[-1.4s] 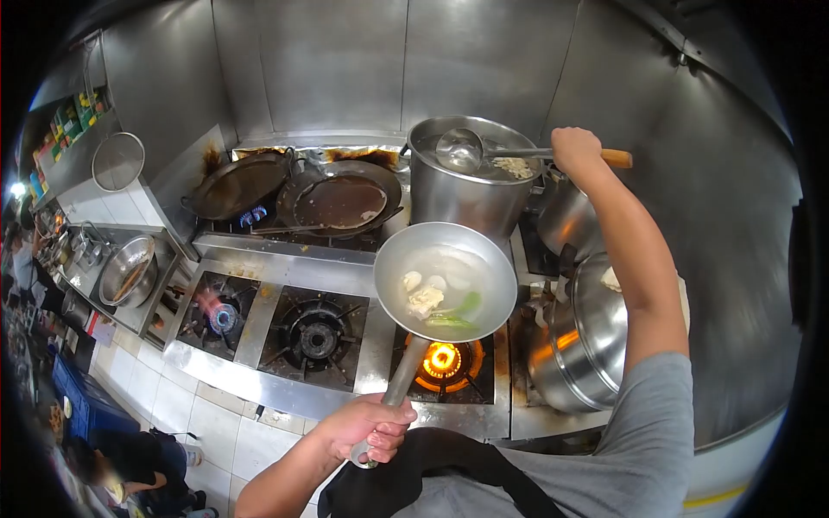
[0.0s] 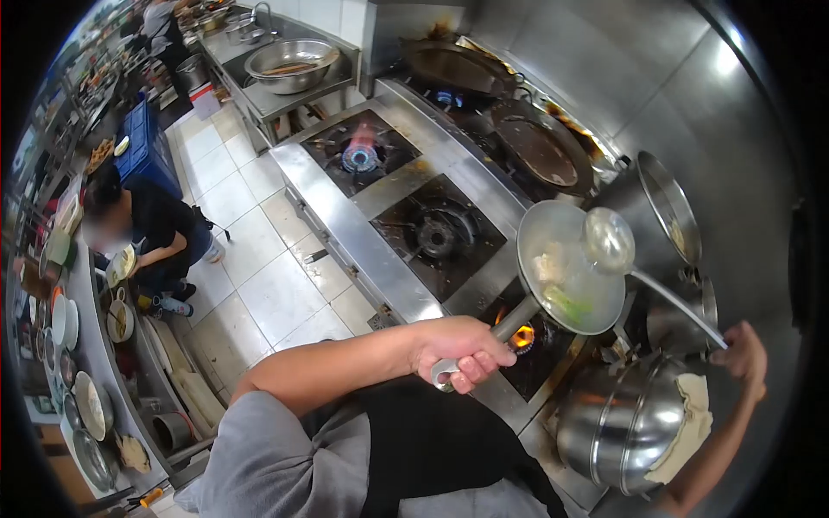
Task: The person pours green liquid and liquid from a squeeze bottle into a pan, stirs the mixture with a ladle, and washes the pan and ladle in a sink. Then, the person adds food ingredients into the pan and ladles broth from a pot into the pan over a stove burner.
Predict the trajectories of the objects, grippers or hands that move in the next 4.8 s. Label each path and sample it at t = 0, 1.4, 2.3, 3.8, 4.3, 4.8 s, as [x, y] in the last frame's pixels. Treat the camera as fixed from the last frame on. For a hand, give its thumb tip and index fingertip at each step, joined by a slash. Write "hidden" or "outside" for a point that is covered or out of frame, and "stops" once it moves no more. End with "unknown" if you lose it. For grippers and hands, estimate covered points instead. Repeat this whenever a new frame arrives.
metal frying pan with long handle: [567, 272] [352, 131] stops
steel ladle with wooden grip: [644, 277] [431, 206] hidden [364, 219] stops
left hand: [513, 357]/[487, 352] [289, 167]/[283, 167] [209, 371]/[215, 380] [111, 439]/[109, 441] [77, 394]/[78, 389] [47, 408]/[47, 390]
right hand: [719, 362]/[733, 343] [406, 266]/[408, 275] [316, 248]/[325, 247] [200, 322]/[208, 321] [240, 332]/[248, 329] [239, 326]/[247, 325]

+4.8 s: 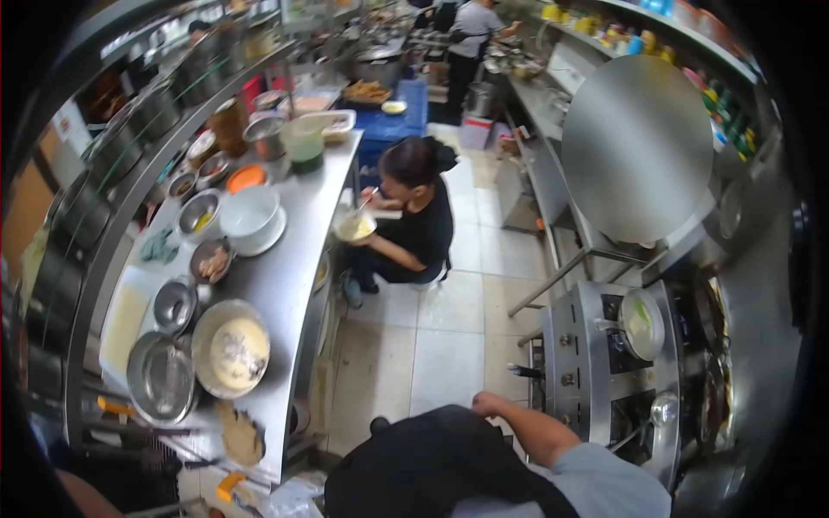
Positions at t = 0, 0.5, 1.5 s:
left hand: [319, 490]/[322, 445] outside [253, 418]/[259, 422]
right hand: [472, 408]/[474, 409] [429, 379]/[433, 380] [426, 392]/[429, 393]

